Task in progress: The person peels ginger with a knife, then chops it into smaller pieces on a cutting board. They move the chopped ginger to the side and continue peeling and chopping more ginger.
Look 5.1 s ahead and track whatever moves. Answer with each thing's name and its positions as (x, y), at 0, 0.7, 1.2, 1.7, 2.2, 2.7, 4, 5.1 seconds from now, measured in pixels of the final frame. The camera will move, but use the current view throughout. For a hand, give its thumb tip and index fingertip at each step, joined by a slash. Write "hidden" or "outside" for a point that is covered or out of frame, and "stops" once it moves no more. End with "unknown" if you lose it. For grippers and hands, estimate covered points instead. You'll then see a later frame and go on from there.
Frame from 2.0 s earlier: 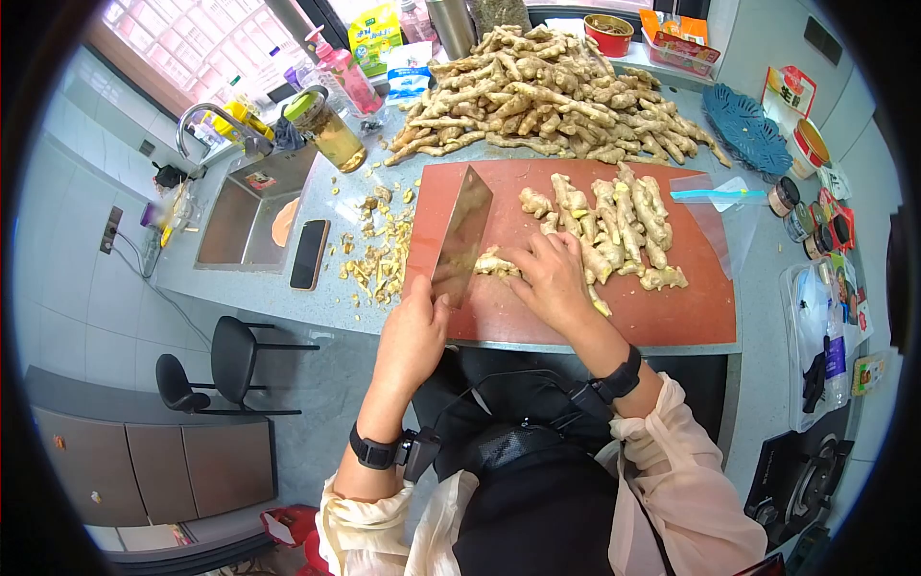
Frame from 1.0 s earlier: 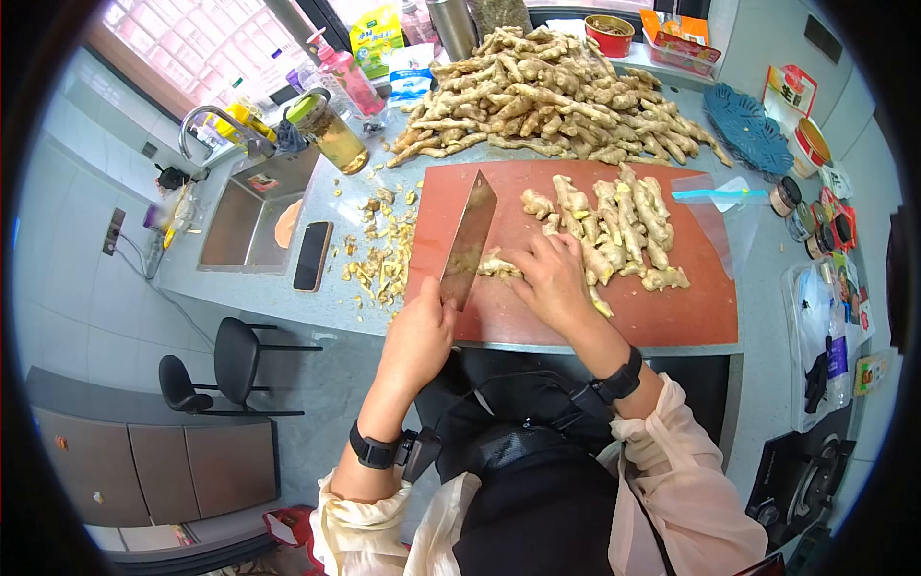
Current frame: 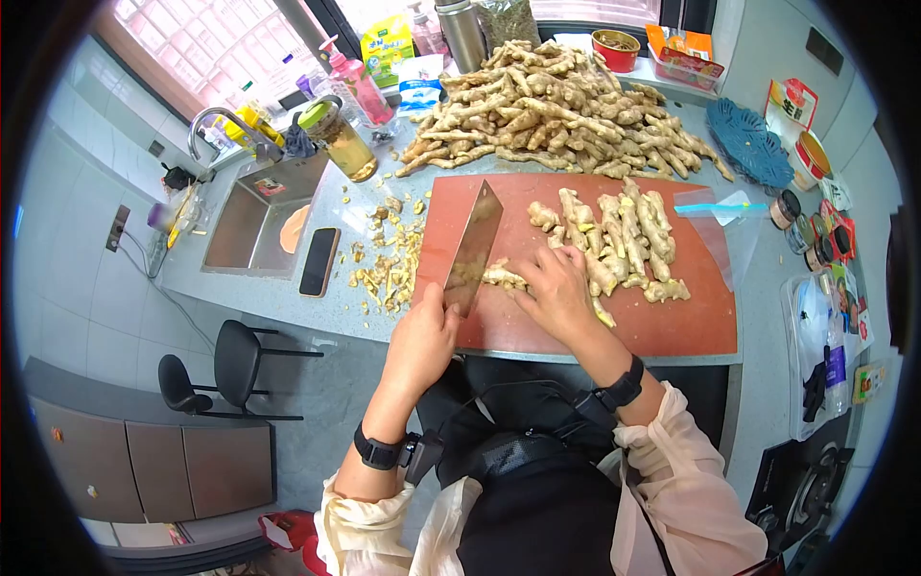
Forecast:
left hand: (454, 308)/(440, 309) (461, 308)/(446, 307) (463, 306)/(447, 307) (465, 301)/(452, 298) (464, 302)/(454, 300) (459, 294)/(451, 291) (453, 303)/(441, 300) (464, 293)/(464, 282)

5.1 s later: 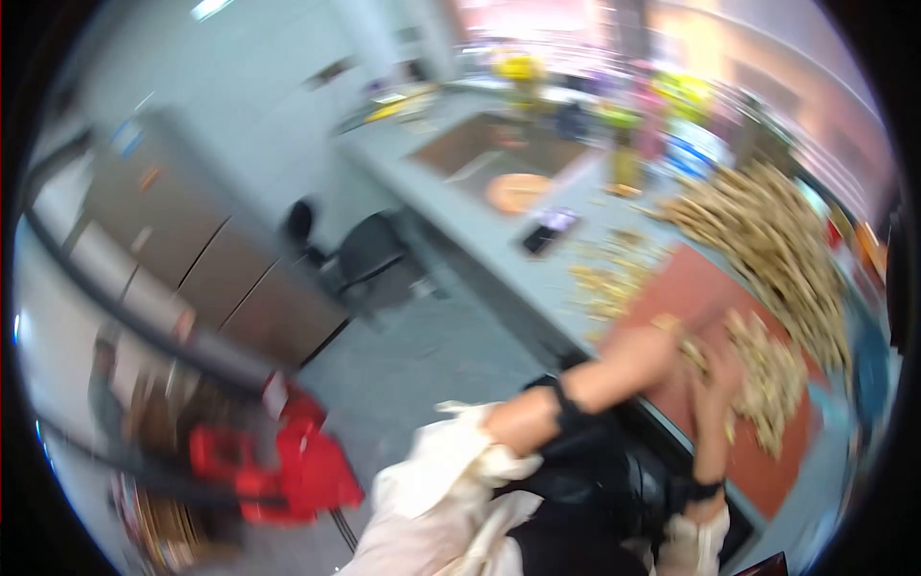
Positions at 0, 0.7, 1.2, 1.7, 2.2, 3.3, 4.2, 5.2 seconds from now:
steel cleaver: (705, 314) (716, 303) (716, 300) (720, 302) (732, 307) (686, 297) (695, 308) (701, 315)
small knobby ginger piece: (694, 353) (695, 369) (687, 373) (692, 373) hidden (694, 354) stops
left hand: (664, 347)/(666, 338) (682, 362)/(681, 342) (686, 362)/(684, 339) (691, 364)/(687, 341) (699, 360)/(701, 333) (651, 341)/(652, 335) (657, 341)/(653, 333) (661, 346)/(653, 337)
right hand: (693, 371)/(703, 344) (685, 364)/(700, 344) (671, 365)/(692, 346) (674, 362)/(691, 347) (683, 361)/(701, 342) (688, 359)/(697, 338) (693, 371)/(704, 348) (696, 371)/(704, 347)

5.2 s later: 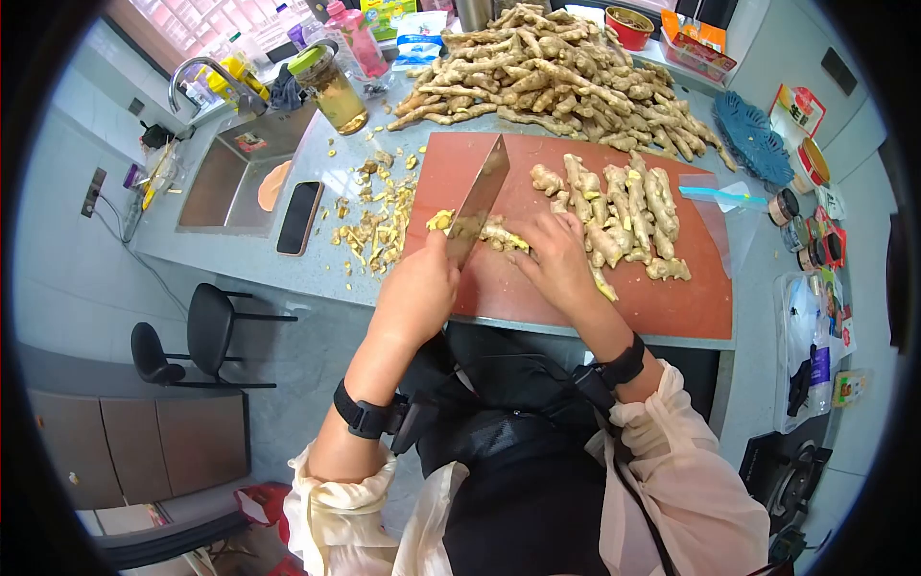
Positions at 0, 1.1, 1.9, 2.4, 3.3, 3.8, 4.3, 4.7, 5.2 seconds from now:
steel cleaver: (479, 197) (486, 196) (476, 185) (478, 186) (495, 184) (463, 184) (473, 190) (478, 189) (483, 190)
left hand: (451, 261)/(438, 255) (455, 255)/(448, 250) (455, 246)/(441, 240) (456, 244)/(444, 241) (468, 247)/(457, 243) (443, 244)/(432, 234) (453, 244)/(443, 239) stops

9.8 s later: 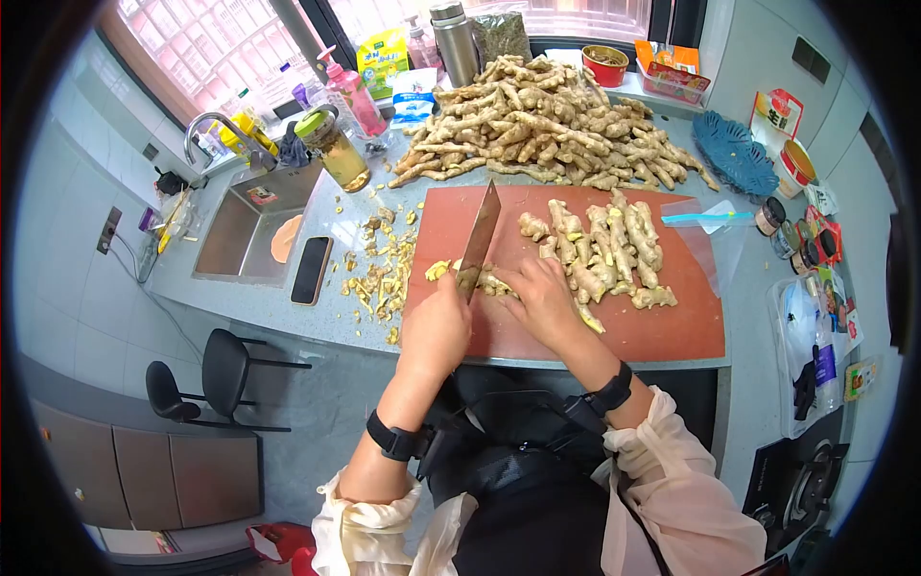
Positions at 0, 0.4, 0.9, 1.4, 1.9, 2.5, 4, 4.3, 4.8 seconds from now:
steel cleaver: (479, 239) (482, 235) (484, 235) (483, 232) (485, 226) (472, 236) (474, 240) (480, 236) (495, 226)
left hand: (460, 298)/(449, 293) (464, 293)/(451, 289) (463, 290)/(454, 282) (464, 290)/(455, 281) (463, 276)/(456, 272) (449, 286)/(440, 283) (457, 286)/(450, 282) (461, 287)/(450, 285) (477, 280)/(464, 276)

